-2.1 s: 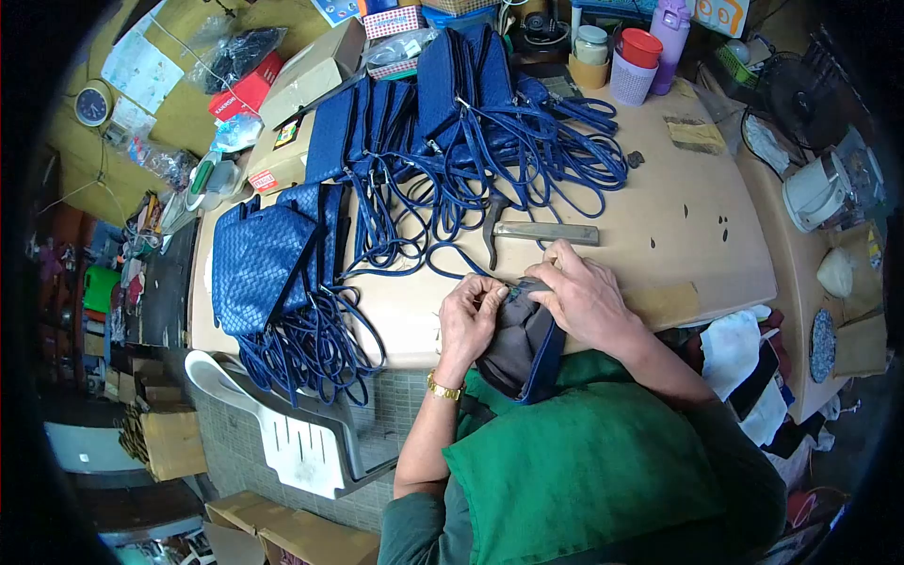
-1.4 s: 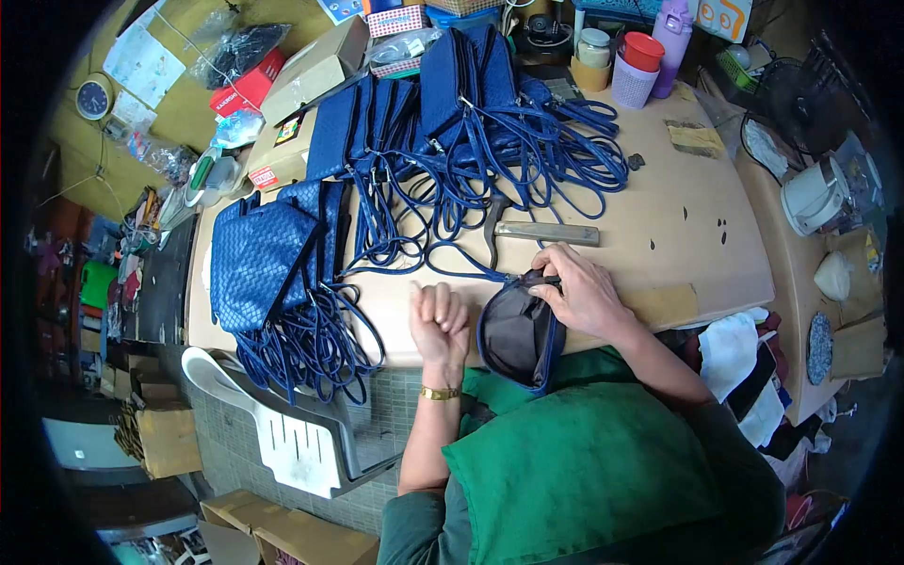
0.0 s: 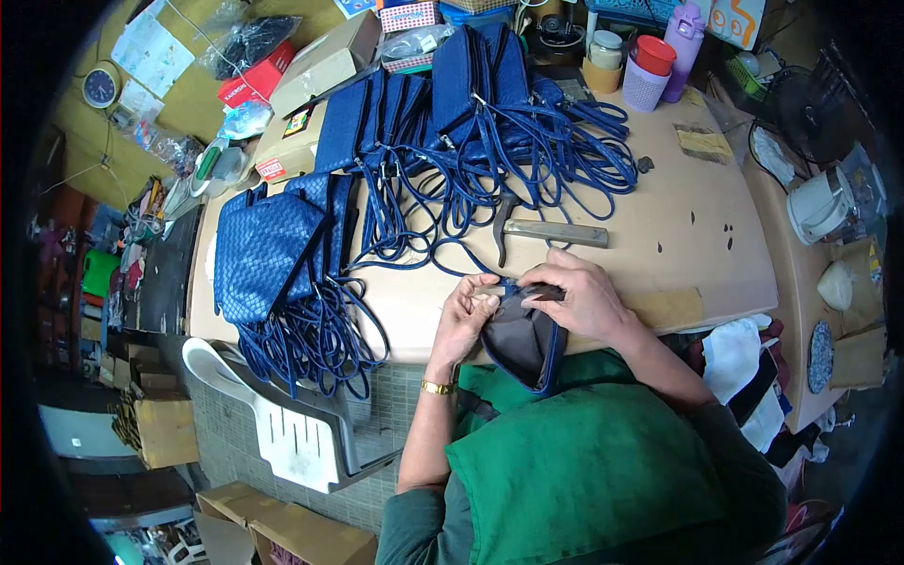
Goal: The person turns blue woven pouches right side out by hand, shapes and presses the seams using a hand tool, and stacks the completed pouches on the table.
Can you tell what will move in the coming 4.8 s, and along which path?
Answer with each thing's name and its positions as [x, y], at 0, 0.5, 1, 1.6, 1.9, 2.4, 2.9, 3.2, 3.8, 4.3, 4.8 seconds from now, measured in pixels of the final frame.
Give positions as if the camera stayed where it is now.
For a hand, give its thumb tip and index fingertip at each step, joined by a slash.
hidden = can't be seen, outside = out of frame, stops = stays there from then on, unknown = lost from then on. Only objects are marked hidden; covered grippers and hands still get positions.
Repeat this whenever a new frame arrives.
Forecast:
blue woven pouch with strap: [524, 340] [522, 343] [527, 338] [531, 334] [529, 323] [525, 332] [533, 323] [536, 319] [543, 338] [536, 346] [538, 352]
black thread snips: [540, 291] hidden hidden [538, 270] [568, 255] [530, 283] [579, 232] [572, 247] [555, 284] [556, 287] [533, 299]
left hand: [498, 299]/[494, 279] [499, 292]/[501, 276] [502, 298]/[496, 297] [428, 305]/[399, 289] [495, 303]/[498, 272] [496, 305]/[498, 270] [495, 310]/[500, 272] [482, 282]/[475, 259] [495, 309]/[491, 244] [517, 315]/[525, 300] [520, 308]/[519, 299]
right hand: [530, 304]/[532, 286] [530, 298]/[517, 292] [508, 266]/[522, 268] [538, 281]/[530, 252] [558, 263]/[556, 245] [539, 287]/[530, 278] [548, 247]/[550, 228] [549, 275]/[536, 260] [553, 274]/[556, 247] [540, 306]/[536, 301] [550, 299]/[544, 293]

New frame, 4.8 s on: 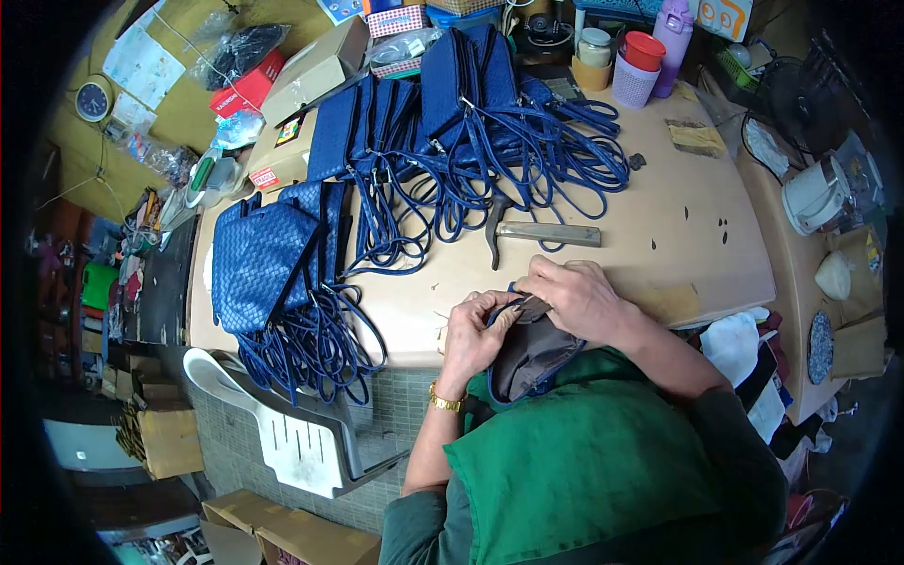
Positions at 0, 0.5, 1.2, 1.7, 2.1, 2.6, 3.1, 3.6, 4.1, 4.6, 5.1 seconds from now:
blue woven pouch with strap: [533, 353] [531, 353] [530, 357] [540, 351] [533, 357] [539, 346] [540, 352] [530, 353] [530, 361] [529, 347] [520, 324]
black thread snips: [525, 301] [531, 295] [545, 279] [555, 267] [550, 264] [544, 261] [540, 283] hidden hidden hidden [570, 333]
left hand: [514, 310]/[512, 301] [516, 307]/[519, 302] [515, 309]/[516, 301] [520, 316]/[521, 306] [516, 309]/[519, 304] [511, 308]/[520, 300] [517, 301]/[520, 293] [511, 293]/[506, 296] [513, 293]/[506, 296] [498, 284]/[492, 291] [528, 377]/[516, 350]
right hand: [543, 300]/[536, 295] [530, 296]/[532, 289] [538, 306]/[532, 300] [533, 285]/[534, 283] [535, 317]/[535, 312] [517, 272]/[530, 282] [535, 299]/[537, 285] [544, 308]/[546, 282] [534, 308]/[543, 289] [560, 360]/[547, 326] [569, 334]/[559, 326]

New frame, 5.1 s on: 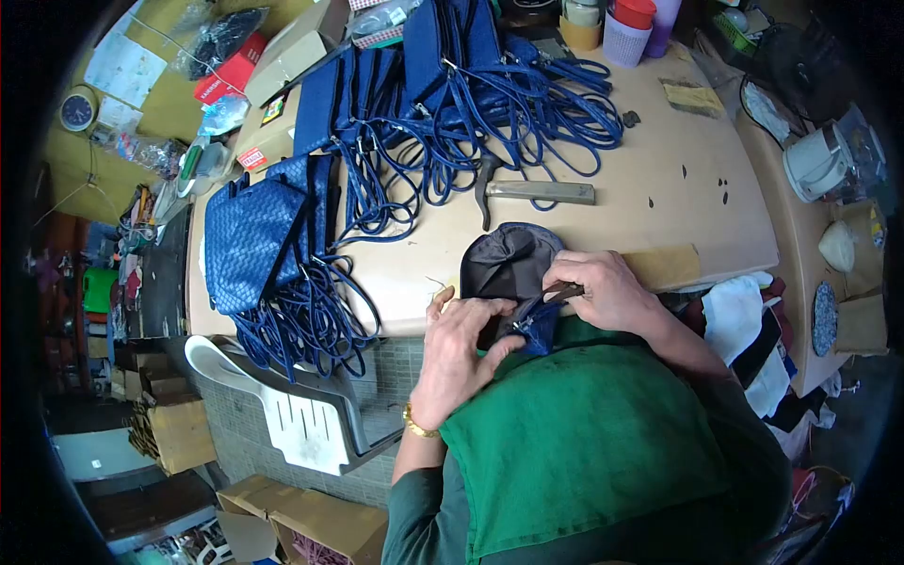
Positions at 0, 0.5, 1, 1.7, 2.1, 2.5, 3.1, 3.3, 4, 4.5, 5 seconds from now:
blue woven pouch with strap: [511, 284] [507, 274] [526, 268] [464, 250] [439, 255] [501, 283] [513, 298] [477, 304] [456, 291] [447, 280] [470, 284]
black thread snips: [564, 292] [542, 308] [585, 238] [517, 313] [556, 296] [645, 185] stops
left hand: [522, 340]/[507, 311] [492, 301]/[488, 296] [513, 327]/[524, 320] [472, 265]/[466, 244] [457, 264]/[438, 236] [500, 305]/[485, 262] [451, 288]/[486, 262] [407, 297]/[449, 262] [442, 281]/[457, 243] [459, 285]/[465, 260] [466, 288]/[484, 259]
right hand: [564, 295]/[552, 286] [525, 311]/[522, 287] [563, 253]/[563, 224] [508, 304]/[482, 276] [537, 312]/[530, 270] [568, 220]/[556, 197] [506, 253]/[516, 240] [503, 281]/[523, 275] [483, 305]/[446, 222] [506, 248]/[471, 233] [527, 198]/[455, 243]

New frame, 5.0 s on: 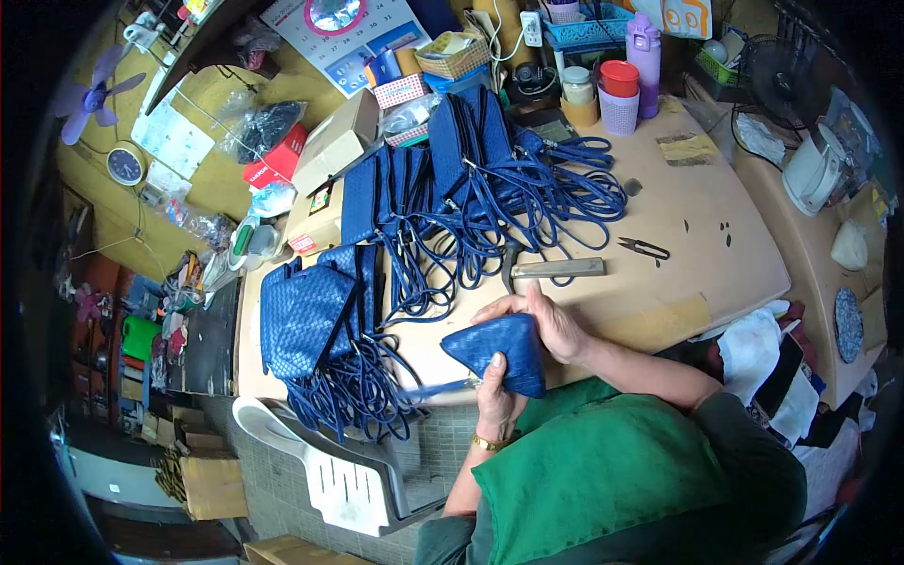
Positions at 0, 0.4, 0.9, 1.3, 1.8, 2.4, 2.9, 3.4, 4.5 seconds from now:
blue woven pouch with strap: [497, 353] [494, 337] [506, 336] [497, 339] [488, 340] [482, 333] [466, 335] [484, 345] [505, 362]
left hand: [495, 357]/[510, 332] [541, 368]/[540, 350] [528, 363]/[515, 330] [541, 362]/[533, 339] [531, 356]/[524, 339] [522, 343]/[516, 328] [513, 359]/[507, 341] [509, 356]/[505, 332] [465, 357]/[488, 327]
right hand: [535, 280]/[483, 320] [506, 261]/[505, 272] [488, 298]/[480, 282] [468, 313]/[457, 310] [464, 274]/[460, 283] [508, 290]/[520, 324] [469, 309]/[485, 319] [513, 325]/[508, 314] [512, 352]/[485, 302]

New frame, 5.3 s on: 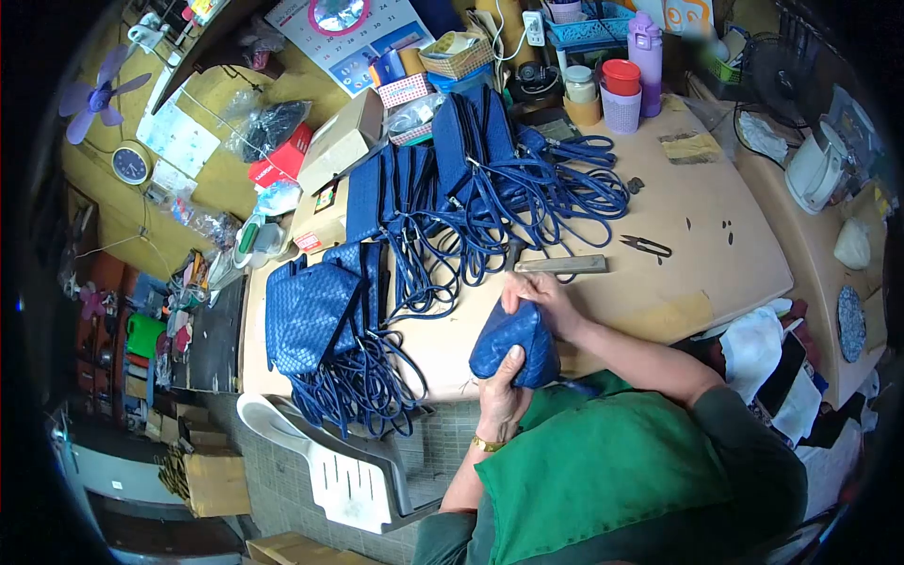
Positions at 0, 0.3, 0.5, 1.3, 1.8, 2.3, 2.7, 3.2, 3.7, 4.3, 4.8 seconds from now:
blue woven pouch with strap: [514, 346] [507, 340] [483, 332] [498, 353] [523, 365] [481, 358] [488, 357] [523, 356] [492, 321] [498, 357] [527, 369]
left hand: [514, 347]/[513, 323] [526, 358]/[521, 334] [517, 354]/[517, 340] [470, 374]/[484, 326] [479, 375]/[512, 336] [469, 358]/[490, 336] [533, 360]/[529, 343] [532, 370]/[541, 348] [519, 354]/[520, 344] [473, 374]/[490, 353] [481, 351]/[507, 340]
right hand: [512, 274]/[511, 311] [495, 275]/[508, 308] [492, 272]/[494, 275] [488, 303]/[485, 286] [511, 327]/[499, 310] [504, 342]/[493, 310] [527, 297]/[506, 323] [518, 273]/[533, 316] [555, 312]/[563, 327] [555, 329]/[554, 309] [530, 341]/[526, 306]

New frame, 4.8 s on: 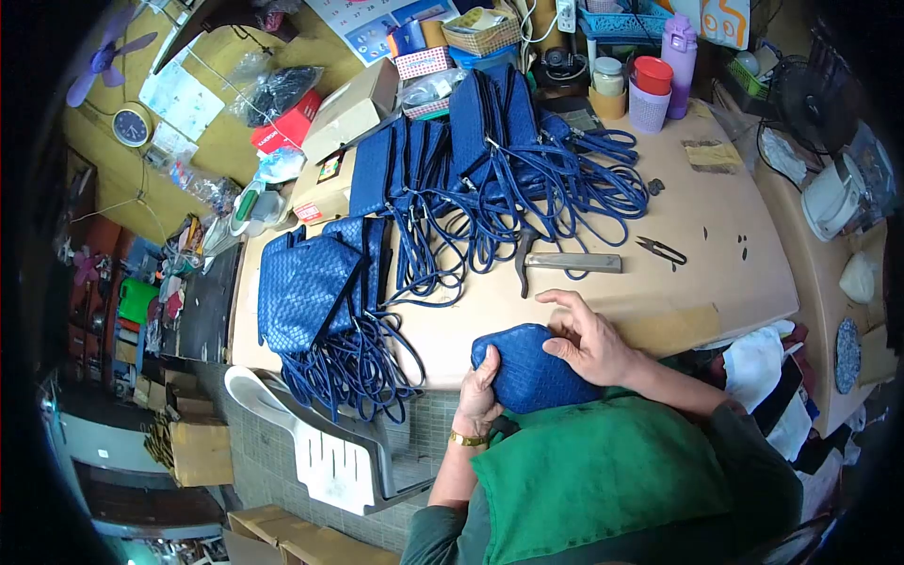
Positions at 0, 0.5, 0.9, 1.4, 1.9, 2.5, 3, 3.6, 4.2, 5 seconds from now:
blue woven pouch with strap: [534, 369] [547, 366] [508, 362] [518, 359] [519, 357] [522, 353] [504, 352] [531, 365] [493, 339] [483, 311]
wooden-handled hammer: [557, 261] [557, 261] [556, 261] [569, 252] [553, 276] [561, 269] [581, 265] [587, 267] [587, 267] [582, 300]
left hand: [487, 345]/[514, 334] [529, 355]/[531, 338] [504, 344]/[505, 325] [512, 316]/[497, 319] [510, 314]/[504, 311] [504, 309]/[499, 308] [482, 318]/[477, 309] [455, 341]/[502, 330] [503, 360]/[508, 348] [520, 346]/[510, 333]
right hand: [542, 341]/[540, 303] [536, 304]/[549, 325] [542, 262]/[547, 246] [567, 250]/[570, 231] [555, 287]/[556, 270] [564, 284]/[570, 266] [569, 270]/[555, 243] [523, 323]/[554, 328] [532, 276]/[531, 297] [584, 320]/[586, 299]

